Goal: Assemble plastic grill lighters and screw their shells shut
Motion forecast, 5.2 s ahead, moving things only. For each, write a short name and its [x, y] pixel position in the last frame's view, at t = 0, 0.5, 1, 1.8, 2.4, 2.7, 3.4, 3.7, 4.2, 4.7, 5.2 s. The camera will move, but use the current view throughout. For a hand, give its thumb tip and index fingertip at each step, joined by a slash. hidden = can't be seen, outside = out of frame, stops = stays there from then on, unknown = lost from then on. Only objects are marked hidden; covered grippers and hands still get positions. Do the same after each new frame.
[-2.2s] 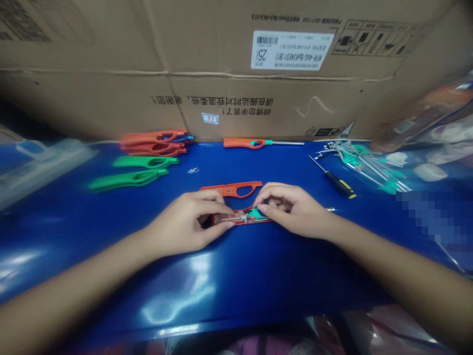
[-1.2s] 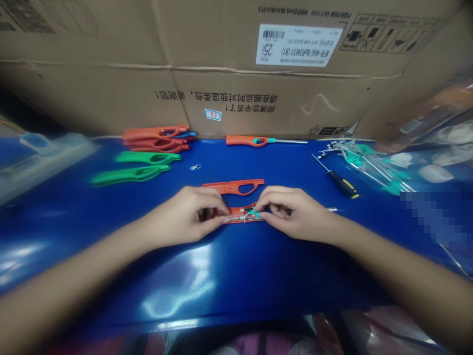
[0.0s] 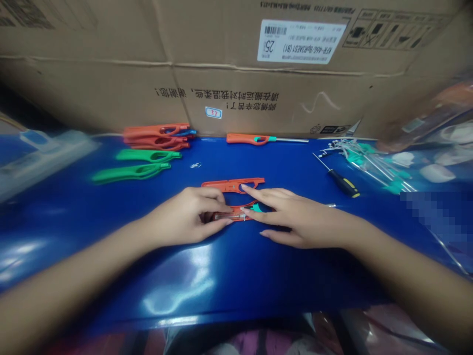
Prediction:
orange lighter cover shell: [234, 185] [234, 185] [234, 185] [234, 185] [234, 185] [234, 185] [242, 185] [245, 193] [245, 208] stops
left hand: [229, 220]/[237, 217] [231, 221]/[238, 217] [232, 219]/[236, 218] [230, 217]/[238, 211] [230, 221]/[243, 211] [234, 219]/[245, 204] [222, 189]/[228, 182] [230, 205]/[235, 185] [230, 218]/[237, 203] [230, 219]/[235, 208] [231, 219]/[237, 203]
right hand: [267, 236]/[245, 220] [266, 228]/[242, 215] [265, 228]/[243, 213] [268, 215]/[250, 204] [262, 214]/[250, 204] [266, 202]/[253, 196] [269, 186]/[272, 187] [269, 187]/[268, 185] [261, 217]/[259, 203] stops

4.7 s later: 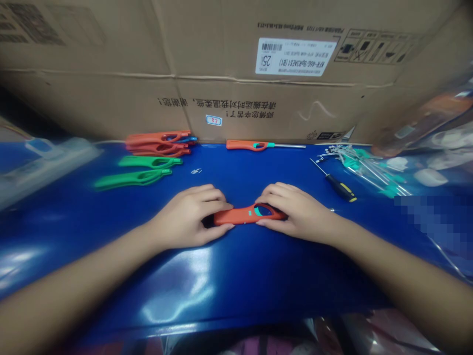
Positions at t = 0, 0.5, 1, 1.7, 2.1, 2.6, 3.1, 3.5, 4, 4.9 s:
orange grill lighter body with teal trigger and metal tube: [247, 219] [248, 217] [248, 216] [245, 203] [245, 213] [245, 220] [244, 211] [243, 205] [242, 205] [232, 196]
orange lighter cover shell: [245, 214] [246, 213] [247, 213] [244, 200] [244, 211] [243, 217] [242, 209] [242, 204] [241, 204] [231, 195]
left hand: [230, 224]/[235, 213] [231, 224]/[237, 208] [234, 222]/[234, 217] [233, 210]/[234, 207] [241, 219]/[249, 206] [241, 230]/[253, 219] [233, 220]/[245, 209] [231, 215]/[244, 207] [230, 213]/[240, 203] [218, 201]/[226, 190]
right hand: [260, 223]/[257, 210] [263, 222]/[256, 208] [263, 219]/[255, 211] [267, 208]/[259, 192] [265, 212]/[258, 203] [264, 220]/[260, 218] [270, 211]/[273, 210] [270, 209]/[267, 201] [271, 202]/[271, 202] [278, 196]/[275, 191]

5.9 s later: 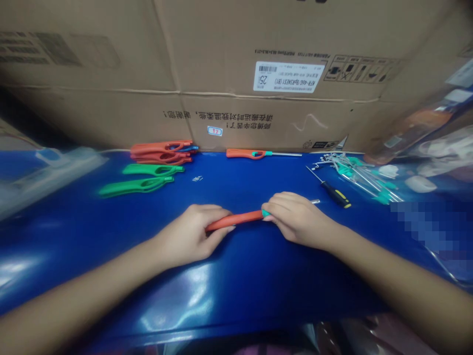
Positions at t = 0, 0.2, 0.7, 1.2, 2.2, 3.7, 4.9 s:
orange grill lighter body with teal trigger and metal tube: [240, 219] [241, 220] [242, 204] [241, 208] [248, 210] [237, 222] [244, 219]
orange lighter cover shell: [239, 218] [240, 219] [240, 203] [240, 206] [247, 208] [236, 221] [243, 218]
black and yellow screwdriver: [332, 191] [332, 191] [332, 191] [332, 191] [332, 191] [250, 188] [253, 167]
left hand: [234, 229]/[236, 228] [230, 227]/[237, 223] [234, 218]/[234, 206] [231, 217]/[230, 212] [237, 216]/[235, 215] [236, 233]/[237, 215] [242, 235]/[241, 213]
right hand: [266, 216]/[261, 212] [265, 217]/[261, 213] [275, 201]/[274, 195] [272, 208]/[271, 204] [265, 212]/[262, 208] [255, 189]/[250, 187] [259, 161]/[265, 165]

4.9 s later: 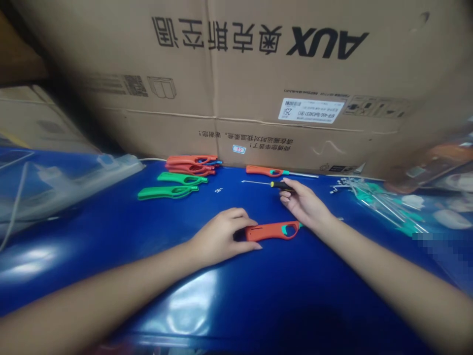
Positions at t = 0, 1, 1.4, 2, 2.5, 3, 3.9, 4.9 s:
black and yellow screwdriver: [278, 185] [278, 196] [279, 197] [290, 199] [293, 191] [293, 193] [293, 194] [284, 200]
left hand: [263, 249]/[262, 227] [248, 208]/[247, 209] [249, 211]/[247, 212] [254, 228]/[256, 230] [256, 230]/[257, 231] [260, 234]/[259, 236] [261, 235]/[260, 237] [261, 255]/[273, 233]
right hand: [282, 180]/[286, 183] [282, 188]/[288, 190] [281, 189]/[288, 192] [288, 198]/[293, 179] [295, 182]/[303, 158] [293, 187]/[298, 160] [289, 194]/[303, 157] [276, 213]/[281, 174]

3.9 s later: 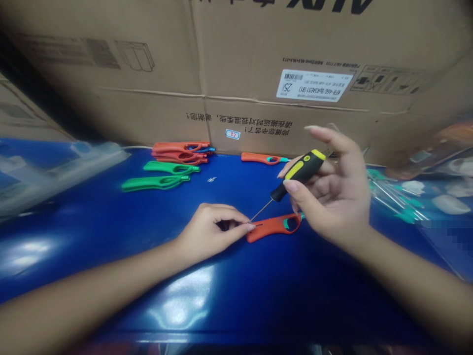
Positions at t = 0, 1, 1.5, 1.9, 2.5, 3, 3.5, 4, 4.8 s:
orange grill lighter body with teal trigger and metal tube: [273, 226] [268, 227] [268, 228] [268, 229] [265, 229] [258, 233] [271, 227] stops
orange lighter cover shell: [272, 225] [268, 226] [267, 227] [267, 228] [264, 229] [257, 232] [270, 227] stops
black and yellow screwdriver: [290, 183] [279, 191] [276, 196] [272, 197] [275, 204] [285, 217] [280, 210] [277, 204] [274, 211]
left hand: [254, 227]/[253, 229] [255, 247]/[267, 224] [255, 245]/[266, 232] stops
right hand: [285, 183]/[303, 139] [270, 205]/[276, 159] [267, 210]/[271, 166] [269, 216]/[263, 168] [271, 213]/[263, 187] [271, 219]/[273, 200] [292, 204]/[272, 184] [291, 206]/[265, 171] [281, 219]/[258, 189]

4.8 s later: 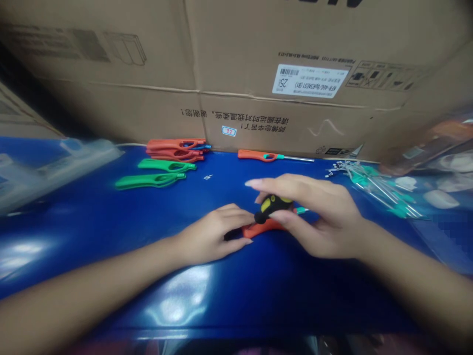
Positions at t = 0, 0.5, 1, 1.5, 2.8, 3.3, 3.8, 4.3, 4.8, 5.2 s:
black and yellow screwdriver: [269, 207] [268, 201] [266, 198] [273, 205] [271, 198] [272, 204] [274, 201] [271, 201] [267, 208] [267, 210]
right hand: [276, 215]/[253, 184] [268, 210]/[254, 174] [273, 206]/[250, 171] [263, 218]/[247, 188] [276, 202]/[261, 164] [275, 207]/[260, 177] [274, 204]/[264, 180] [278, 207]/[259, 175] [273, 213]/[254, 182] [273, 213]/[254, 189]

